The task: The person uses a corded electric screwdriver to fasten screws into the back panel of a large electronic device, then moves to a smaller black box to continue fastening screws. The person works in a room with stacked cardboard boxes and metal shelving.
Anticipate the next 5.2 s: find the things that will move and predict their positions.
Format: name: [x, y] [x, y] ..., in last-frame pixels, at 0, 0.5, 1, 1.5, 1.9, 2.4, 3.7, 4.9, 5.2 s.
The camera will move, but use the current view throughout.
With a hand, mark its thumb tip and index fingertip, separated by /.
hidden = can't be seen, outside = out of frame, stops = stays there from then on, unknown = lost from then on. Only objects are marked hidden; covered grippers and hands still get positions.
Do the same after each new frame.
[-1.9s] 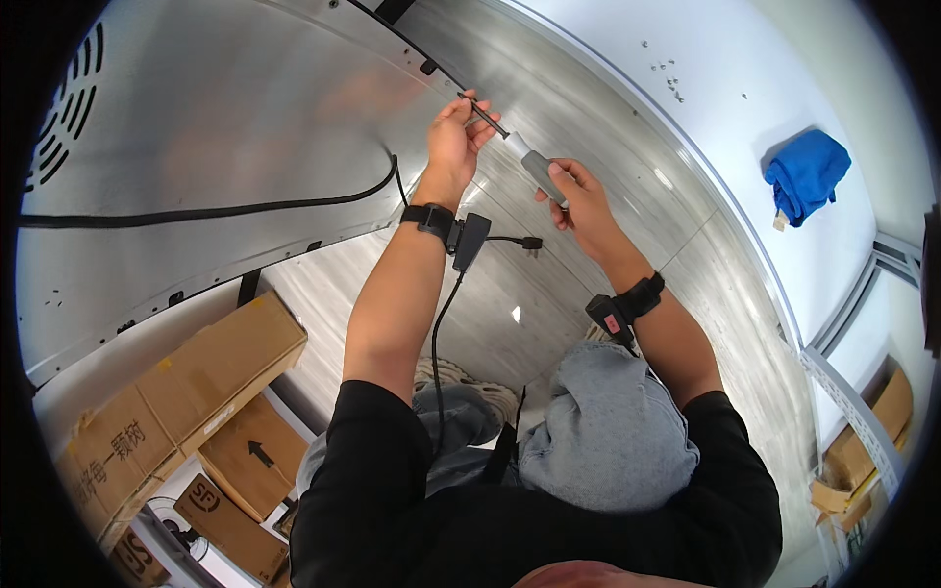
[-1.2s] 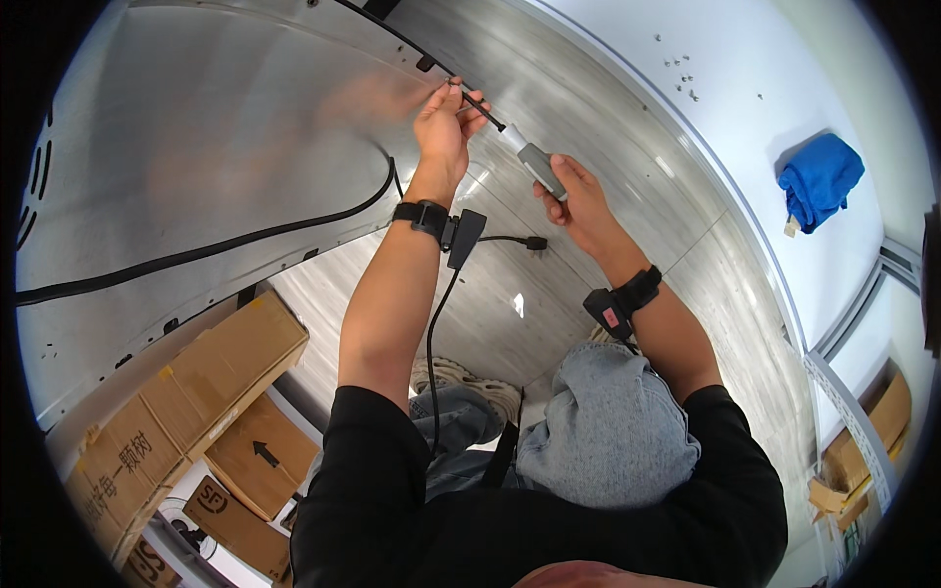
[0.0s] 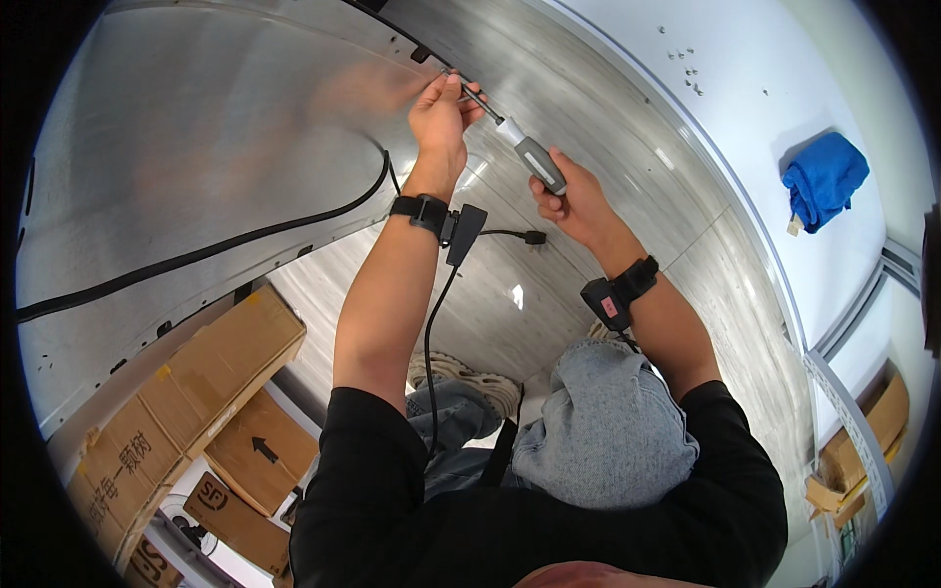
right hand: [555, 150]/[536, 164] [541, 154]/[552, 138] [540, 148]/[538, 136] [537, 154]/[540, 136] [552, 146]/[528, 150] [554, 157]/[537, 143] [542, 147]/[530, 141] [529, 168]/[537, 138] [537, 173]/[547, 141]

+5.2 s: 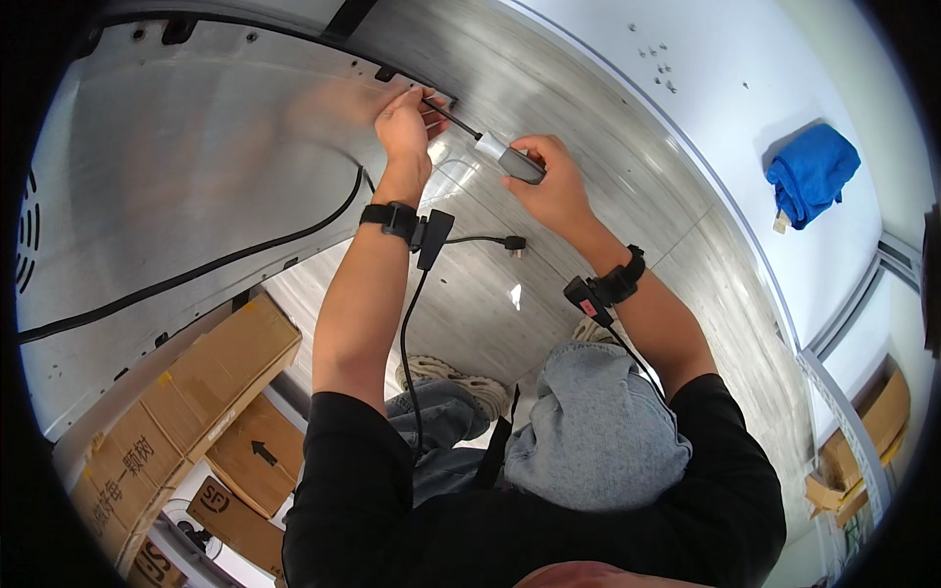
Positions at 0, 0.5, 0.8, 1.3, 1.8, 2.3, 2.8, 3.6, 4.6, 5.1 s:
gray-handled screwdriver: [494, 151] [613, 153] [652, 168] [650, 170] [656, 175] [662, 178] [666, 183] [648, 162] [344, 330] [348, 319]
small metal screw: [421, 97] [555, 46] [602, 26] [615, 28] hidden hidden hidden hidden hidden hidden
left hand: [418, 90]/[435, 91] [548, 47]/[555, 48] [603, 34]/[596, 25] [613, 36]/[607, 25] [623, 38]/[625, 28] [637, 46]/[638, 35] [642, 37]/[644, 27] [555, 110]/[559, 103] [292, 275]/[313, 259] [296, 264]/[304, 240]
right hand: [508, 180]/[517, 149] [609, 184]/[624, 164] [646, 199]/[663, 181] [646, 199]/[662, 183] [652, 203]/[668, 189] [656, 205]/[673, 190] [659, 211]/[676, 196] [647, 196]/[659, 168] [354, 354]/[364, 333] [367, 336]/[368, 327]

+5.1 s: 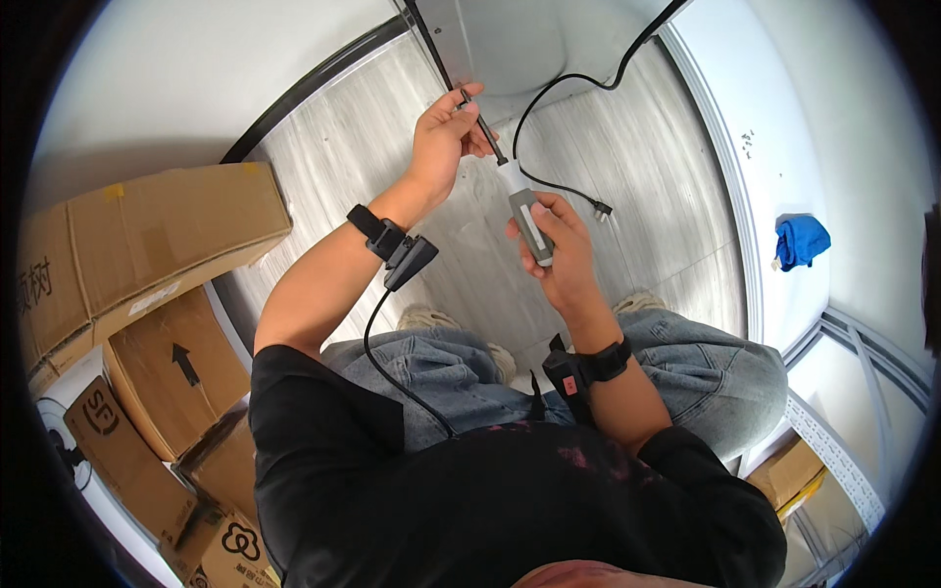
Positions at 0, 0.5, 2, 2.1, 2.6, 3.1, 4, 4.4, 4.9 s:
left hand: [472, 103]/[487, 91] [469, 100]/[483, 88] [478, 96]/[482, 91] [478, 96]/[482, 90] [479, 93]/[483, 90] [477, 96]/[483, 90] [477, 93]/[483, 92] [475, 93]/[482, 91] [463, 86]/[483, 91]
right hand: [540, 205]/[525, 201] [543, 197]/[522, 202] [513, 213]/[512, 194] [523, 207]/[512, 193] [524, 204]/[509, 194] [523, 209]/[512, 193] [530, 203]/[506, 199] [516, 209]/[510, 196] [510, 215]/[511, 194]

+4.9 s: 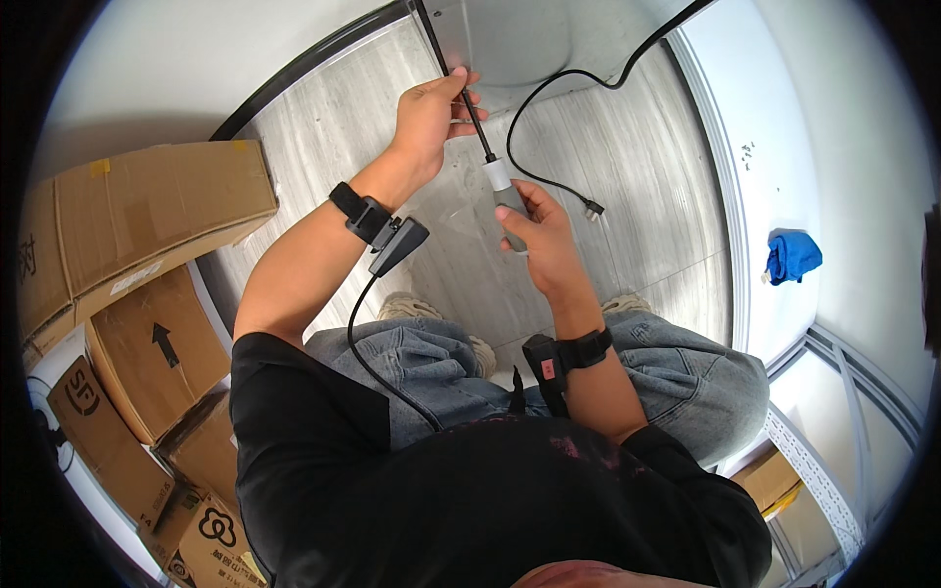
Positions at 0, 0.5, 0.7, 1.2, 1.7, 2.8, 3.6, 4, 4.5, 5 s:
gray-handled screwdriver: [497, 176] [548, 183] [639, 173] [786, 198] [746, 253] [516, 165] [493, 182] stops
small metal screw: [473, 82] [491, 90] [556, 66] [727, 107] [727, 143] hidden hidden hidden hidden hidden
left hand: [460, 74]/[481, 80] [491, 78]/[498, 82] [548, 60]/[556, 66] [726, 103]/[725, 107] [724, 145]/[723, 140] [458, 127]/[480, 121] [465, 112]/[477, 105] [462, 110]/[475, 104] [471, 111]/[475, 106] [470, 110]/[475, 104]
right hand: [498, 210]/[502, 187] [559, 217]/[557, 194] [653, 204]/[644, 181] [804, 223]/[784, 209] [756, 266]/[743, 256] [531, 179]/[529, 181] [509, 197]/[501, 198] [511, 193]/[503, 195] [495, 198]/[501, 190] [497, 194]/[485, 193]

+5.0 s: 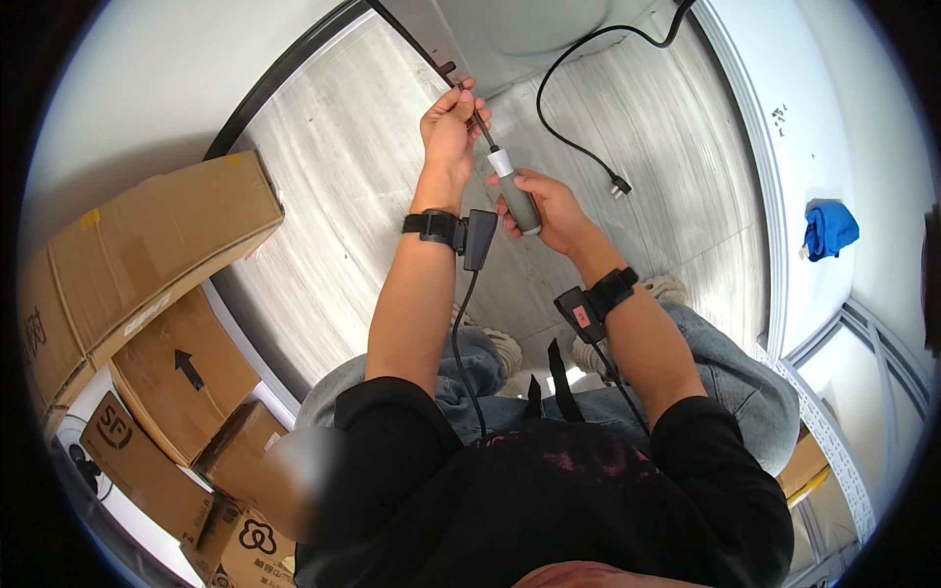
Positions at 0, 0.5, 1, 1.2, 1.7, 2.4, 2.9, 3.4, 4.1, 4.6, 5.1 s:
gray-handled screwdriver: [503, 168] [501, 168] [504, 165] [503, 168] [501, 169] [504, 165] [503, 172] [592, 184] [728, 199] [731, 199] [603, 167]
small metal screw: [460, 87] [458, 87] [459, 86] [459, 85] [459, 85] hidden hidden [573, 103] [766, 125] hidden hidden
left hand: [469, 92]/[474, 84] [468, 92]/[473, 85] [469, 91]/[474, 85] [467, 91]/[471, 84] [468, 91]/[472, 85] [463, 83]/[474, 85] [460, 91]/[474, 86] [568, 94]/[576, 93] [759, 125]/[760, 121] [754, 129]/[762, 119] [595, 96]/[609, 98]
right hand: [509, 184]/[496, 182] [508, 185]/[502, 182] [504, 191]/[505, 178] [514, 185]/[501, 181] [511, 186]/[502, 177] [499, 192]/[507, 178] [497, 205]/[507, 183] [584, 212]/[589, 194] [715, 200]/[719, 196] [719, 199]/[722, 195] [597, 191]/[600, 173]

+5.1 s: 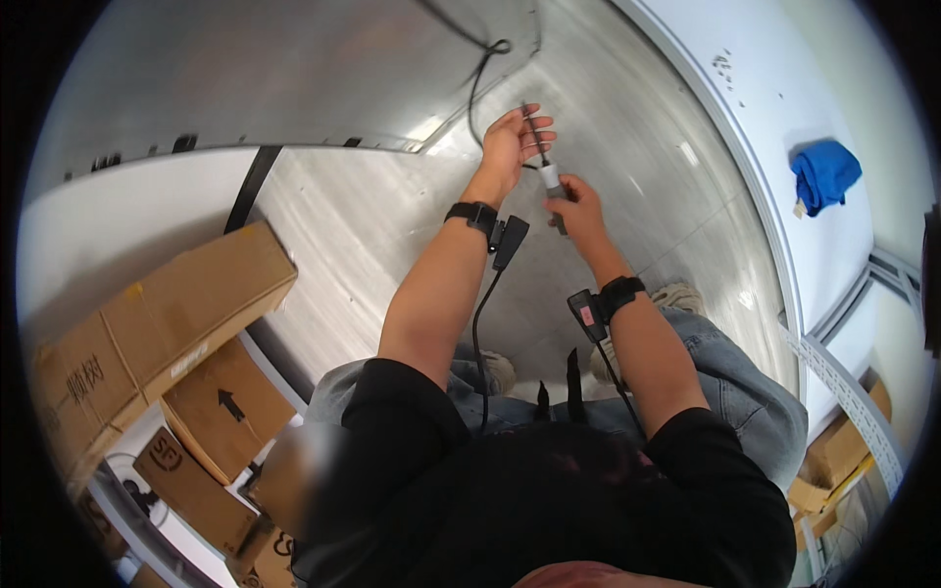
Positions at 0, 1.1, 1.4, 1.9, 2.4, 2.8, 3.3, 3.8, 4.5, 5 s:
gray-handled screwdriver: [550, 176] [459, 196] stops
left hand: [518, 112]/[537, 108] [421, 154]/[427, 146] [423, 154]/[429, 147] [424, 152]/[426, 148] [429, 151]/[426, 149] [431, 155]/[428, 148] [433, 155]/[429, 147] [436, 154]/[432, 147] [433, 153]/[430, 146] [426, 146]/[431, 149]
right hand: [547, 202]/[550, 183] [476, 204]/[475, 208] [479, 204]/[476, 209] [489, 196]/[479, 210] [476, 201]/[484, 201] [472, 210]/[478, 206] [465, 222]/[476, 205] [468, 222]/[475, 199] stops

